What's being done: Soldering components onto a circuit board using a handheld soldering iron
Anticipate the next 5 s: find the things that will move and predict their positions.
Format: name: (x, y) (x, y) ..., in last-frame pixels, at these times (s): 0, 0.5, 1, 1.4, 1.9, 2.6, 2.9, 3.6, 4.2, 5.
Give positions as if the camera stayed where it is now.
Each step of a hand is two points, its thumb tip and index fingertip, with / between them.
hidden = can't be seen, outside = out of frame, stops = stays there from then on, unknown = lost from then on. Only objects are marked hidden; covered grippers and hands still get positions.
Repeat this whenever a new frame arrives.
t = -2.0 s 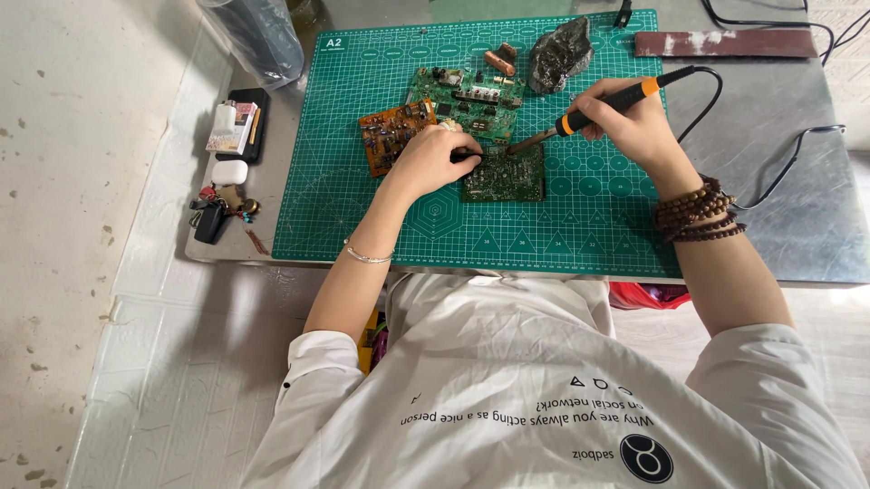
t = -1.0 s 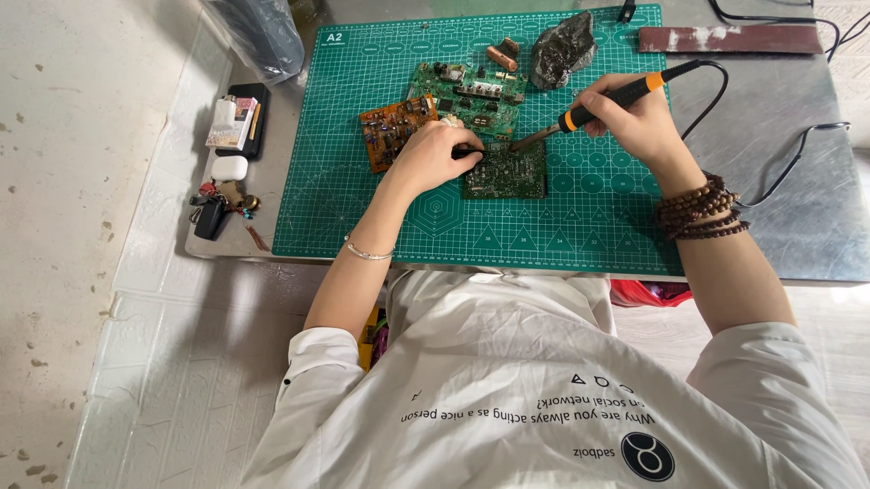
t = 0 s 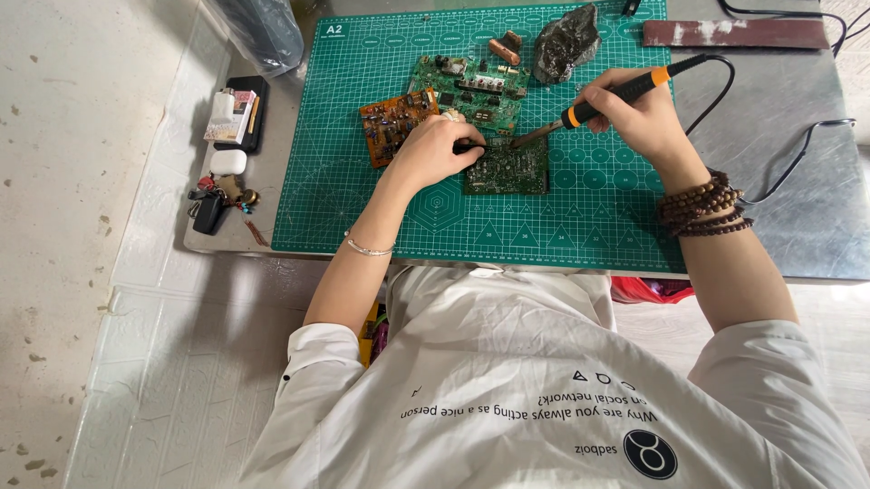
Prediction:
dark gray stone: (564, 45) (564, 45) (564, 45) (564, 45) (564, 45) (564, 45) (564, 45) (564, 45) (555, 50) (551, 65)
right hand: (587, 90)/(578, 104) (587, 90)/(579, 103) (586, 88)/(579, 103) (585, 88)/(579, 101) (586, 88)/(579, 103) (607, 88)/(591, 104) (618, 107)/(583, 108) (628, 105)/(612, 132) (588, 52)/(608, 17) (537, 95)/(562, 23)

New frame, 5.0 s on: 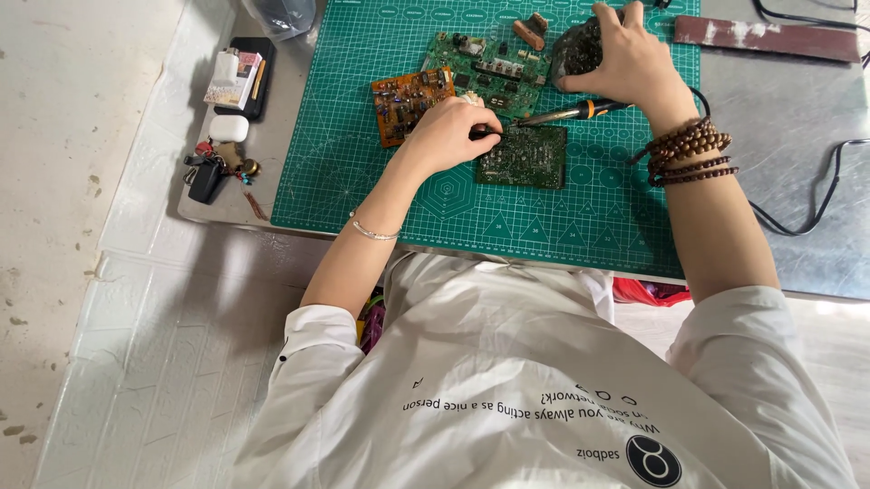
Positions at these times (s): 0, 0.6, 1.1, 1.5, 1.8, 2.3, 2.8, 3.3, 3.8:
black and orange soldering iron: (608, 106) (608, 106) (613, 101) (620, 62) (656, 49) (641, 91) (623, 91) stops
right hand: (561, 84)/(596, 9) (614, 94)/(644, 20) (628, 101)/(635, 84) (643, 57)/(642, 40) (687, 20)/outside (655, 41)/(667, 62) (648, 45)/(643, 74) (640, 44)/(628, 74) (614, 70)/(602, 89)

